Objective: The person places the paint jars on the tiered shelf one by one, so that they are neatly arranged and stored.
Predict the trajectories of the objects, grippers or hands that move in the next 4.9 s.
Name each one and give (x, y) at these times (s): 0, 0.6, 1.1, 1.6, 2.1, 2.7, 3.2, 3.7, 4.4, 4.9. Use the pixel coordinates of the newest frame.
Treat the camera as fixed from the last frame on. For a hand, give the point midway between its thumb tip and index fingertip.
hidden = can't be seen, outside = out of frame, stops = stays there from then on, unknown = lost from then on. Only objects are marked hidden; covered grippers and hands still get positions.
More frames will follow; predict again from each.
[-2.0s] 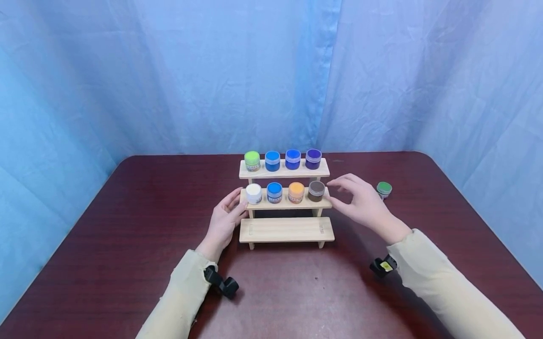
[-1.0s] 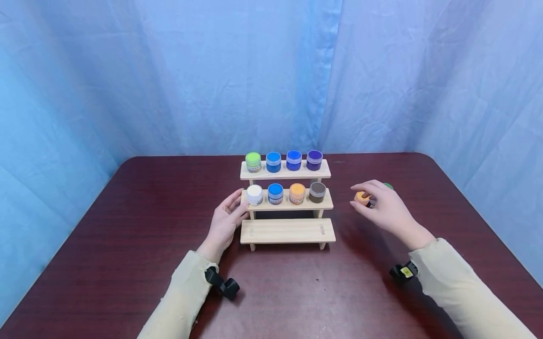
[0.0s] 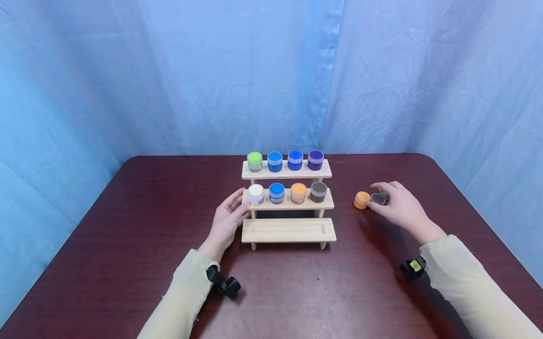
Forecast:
dark brown paint jar: (378, 200) (377, 199) (377, 199) (378, 199) (380, 199) (381, 203) (381, 204) (383, 203) (377, 201) (366, 201)
right hand: (373, 195) (374, 198) (373, 199) (374, 200) (375, 201) (376, 203) (378, 204) (381, 202) (377, 201) (367, 200)

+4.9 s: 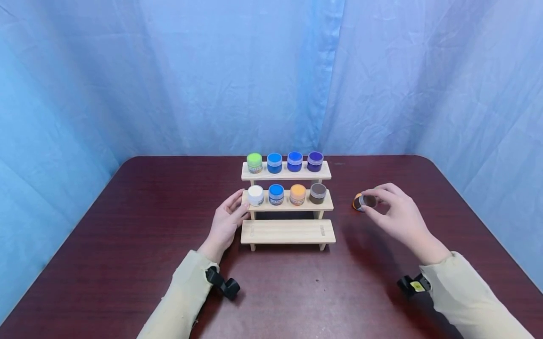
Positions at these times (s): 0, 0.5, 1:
dark brown paint jar: (366, 202) (350, 201) (314, 206)
right hand: (366, 202) (349, 202) (316, 207)

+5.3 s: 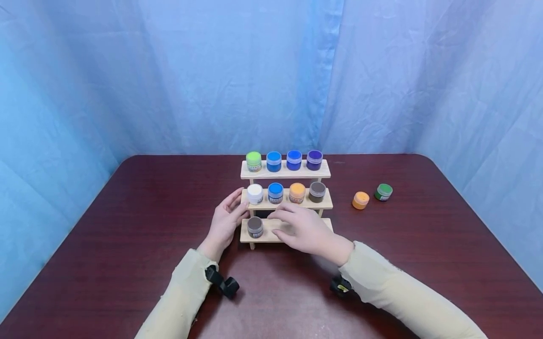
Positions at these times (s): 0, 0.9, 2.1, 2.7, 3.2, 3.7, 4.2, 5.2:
right hand: (275, 225) (310, 223) (344, 205) (354, 192) (359, 193) (359, 194) stops

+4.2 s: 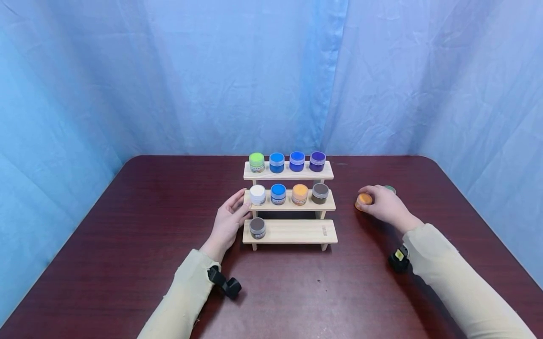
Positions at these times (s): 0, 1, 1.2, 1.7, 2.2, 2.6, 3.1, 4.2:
orange paint jar: (364, 201) (365, 201) (367, 200) (364, 194) (364, 190) (361, 189) (358, 190) (313, 206)
right hand: (363, 198) (364, 199) (365, 198) (363, 193) (363, 189) (359, 188) (356, 188) (311, 206)

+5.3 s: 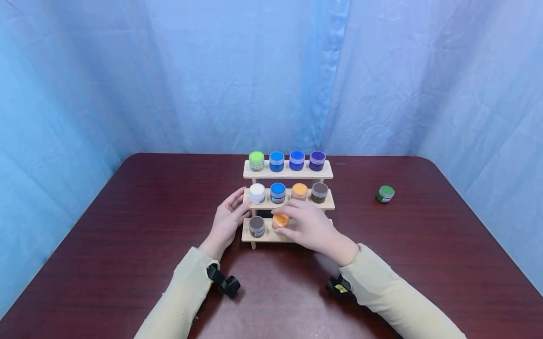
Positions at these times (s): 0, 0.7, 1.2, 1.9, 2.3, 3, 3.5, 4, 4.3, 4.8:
right hand: (278, 222) (277, 225) (278, 225) (277, 223) (277, 222) (288, 220) (302, 219) (320, 217) (328, 216) (341, 215)

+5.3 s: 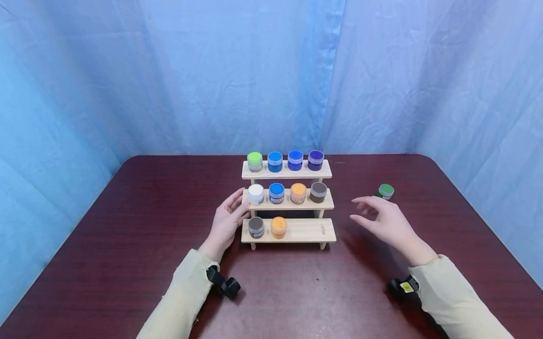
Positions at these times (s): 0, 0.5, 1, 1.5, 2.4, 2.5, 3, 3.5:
right hand: (356, 209) (375, 197) (387, 188) (386, 187) (380, 191) stops

